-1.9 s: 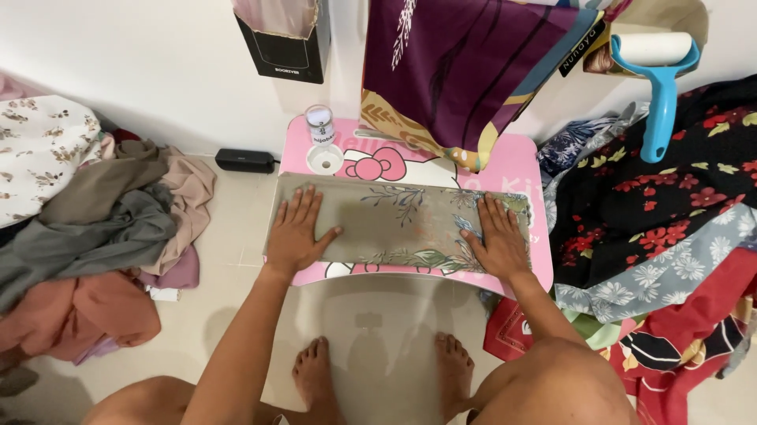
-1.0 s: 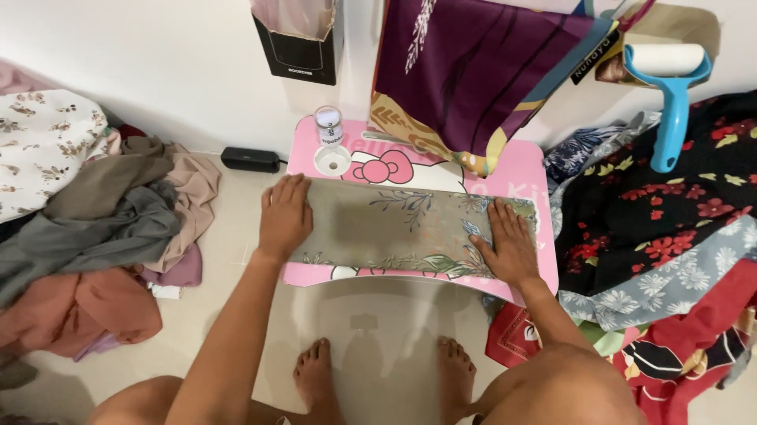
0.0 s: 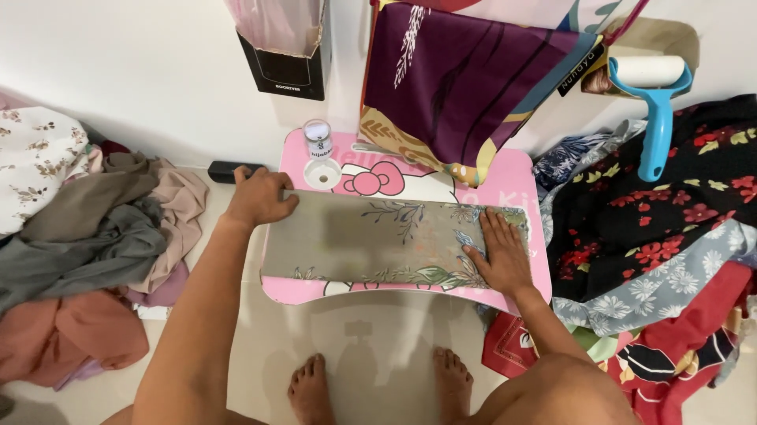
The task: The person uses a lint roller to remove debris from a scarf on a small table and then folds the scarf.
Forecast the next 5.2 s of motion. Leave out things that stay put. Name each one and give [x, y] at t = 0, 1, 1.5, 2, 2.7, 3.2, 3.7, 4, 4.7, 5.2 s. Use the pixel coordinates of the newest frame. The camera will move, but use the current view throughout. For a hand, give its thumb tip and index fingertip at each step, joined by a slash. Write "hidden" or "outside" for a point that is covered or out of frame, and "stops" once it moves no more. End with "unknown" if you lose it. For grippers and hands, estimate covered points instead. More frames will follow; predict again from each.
blue lint roller: [655, 98] [655, 98] [655, 98] [639, 98] [516, 172] [423, 242] [532, 251] [559, 248] [454, 248] [456, 258]
left hand: [295, 199]/[287, 192] [263, 191]/[249, 173] [345, 239]/[340, 197] [370, 260]/[372, 236] [382, 263]/[378, 232] [376, 264]/[372, 228] [376, 262]/[373, 227] [381, 258]/[377, 222] [404, 245]/[393, 229] [398, 253]/[397, 220]
right hand: [463, 247]/[481, 215] [479, 242]/[493, 211] [596, 166]/[607, 149] [625, 135]/[660, 117] [549, 198]/[554, 173] [444, 254]/[441, 241] [560, 263]/[555, 249] [592, 258]/[584, 243] [484, 259]/[480, 249] [505, 240]/[513, 231]

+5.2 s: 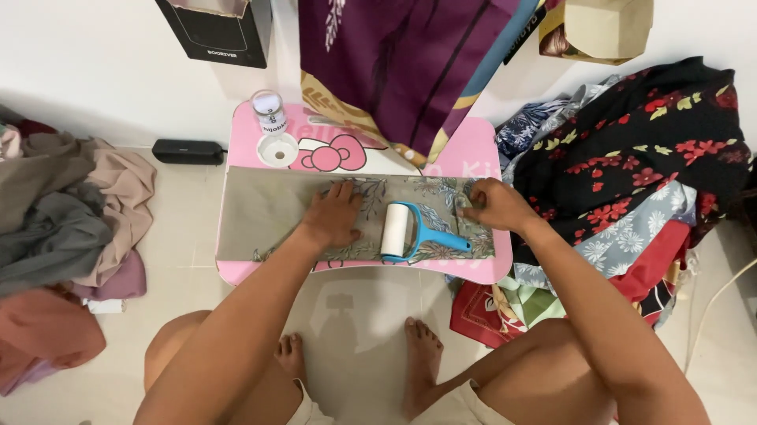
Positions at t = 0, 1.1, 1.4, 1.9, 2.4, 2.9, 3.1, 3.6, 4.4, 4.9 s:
blue lint roller: [418, 235] [399, 203] [475, 193] [424, 202] [416, 208] [478, 209] [421, 229] [503, 227] [366, 243] [245, 243]
left hand: [359, 233]/[356, 198] [355, 242]/[354, 193] [354, 243]/[356, 192] [351, 236]/[349, 193] [313, 216]/[307, 187] [289, 223]/[279, 192] [287, 225]/[277, 190] [284, 212]/[277, 184] [404, 283]/[413, 258] [397, 292]/[410, 267]
right hand: [464, 214]/[473, 205] [414, 210]/[406, 196] [492, 201]/[485, 188] [441, 215]/[427, 192] [430, 217]/[415, 200] [497, 221]/[485, 204] [440, 241]/[429, 225] [523, 240]/[514, 226] [373, 256]/[360, 238] [251, 257]/[235, 239]

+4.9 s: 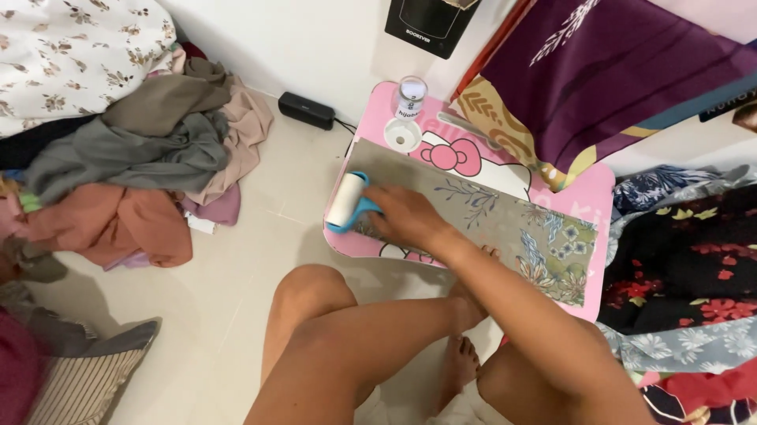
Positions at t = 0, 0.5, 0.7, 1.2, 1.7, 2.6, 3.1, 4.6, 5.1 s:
blue lint roller: [357, 203] [450, 214] [435, 205] [352, 168] [413, 190] [473, 164] [480, 187] [544, 231] [612, 233]
left hand: [474, 297]/[493, 278] [469, 275]/[491, 253] [468, 276]/[489, 252] [465, 277]/[484, 253] [471, 284]/[489, 244] [423, 202]/[424, 190] [418, 193]/[409, 161] [416, 193]/[405, 160] unknown
right hand: [373, 218]/[363, 196] [470, 224]/[459, 206] [457, 215]/[444, 198] [372, 177]/[360, 162] [434, 199]/[421, 185] [496, 181]/[493, 158] [498, 192]/[490, 179] [567, 240]/[557, 224] [609, 244]/[598, 233]

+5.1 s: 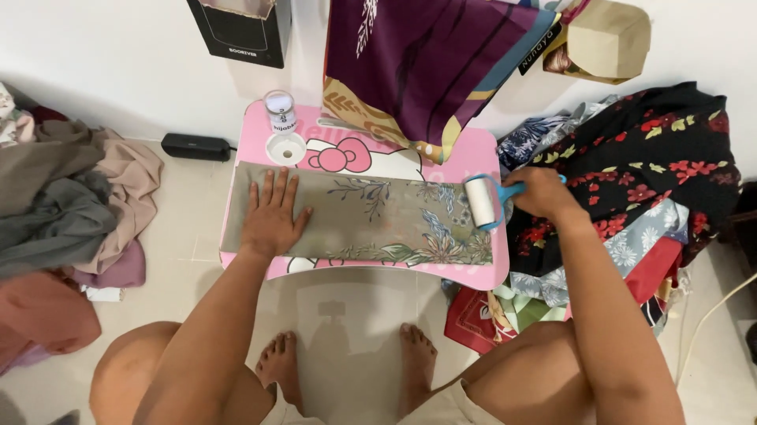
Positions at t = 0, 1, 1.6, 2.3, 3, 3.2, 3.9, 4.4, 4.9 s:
blue lint roller: [494, 197] [504, 230] [464, 237] [366, 222] [231, 196] [282, 211] [220, 233] [341, 237] [228, 234]
right hand: [495, 208]/[484, 200] [528, 236]/[519, 224] [486, 240]/[475, 231] [388, 231]/[379, 216] [258, 201]/[247, 188] [310, 221]/[297, 201] [244, 238]/[234, 223] [365, 246]/[354, 230] [255, 239]/[241, 223]

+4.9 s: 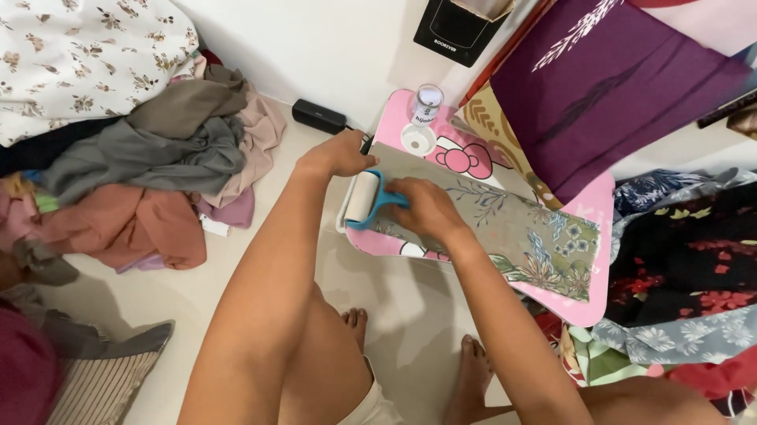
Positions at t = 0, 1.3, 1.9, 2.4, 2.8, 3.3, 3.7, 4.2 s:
blue lint roller: [374, 198] [529, 185] [522, 187] [515, 217] [561, 224] [517, 242] [600, 272] [556, 225]
left hand: [374, 160]/[358, 138] [445, 240]/[439, 174] [439, 241]/[436, 172] [443, 239]/[438, 172] [444, 239]/[440, 173] [445, 239]/[439, 173] [447, 237]/[441, 173] [440, 242]/[434, 173]
right hand: [397, 210]/[387, 192] [552, 181]/[538, 172] [543, 186]/[529, 176] [536, 219]/[521, 205] [586, 230]/[571, 215] [544, 257]/[525, 239] [625, 290]/[607, 272] [578, 236]/[574, 220]

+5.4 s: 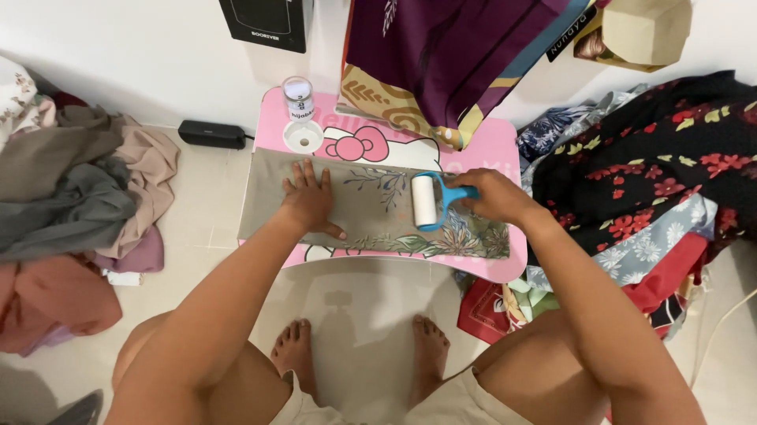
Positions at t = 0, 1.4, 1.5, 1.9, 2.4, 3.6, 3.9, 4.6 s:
blue lint roller: [440, 197] [532, 230] [515, 214] [401, 207] [366, 195] [269, 195] [244, 183] [243, 227]
left hand: [343, 238]/[323, 169] [362, 238]/[344, 186] [386, 275]/[374, 222] [391, 317]/[405, 258] [379, 286]/[391, 263] [354, 289]/[369, 257] [367, 277]/[372, 255] [386, 271]/[382, 252]
right hand: [464, 205]/[452, 191] [560, 247]/[556, 232] [539, 234]/[537, 208] [409, 222]/[410, 208] [377, 211]/[380, 197] [282, 206]/[286, 190] [258, 194]/[259, 179] [258, 235]/[255, 218]

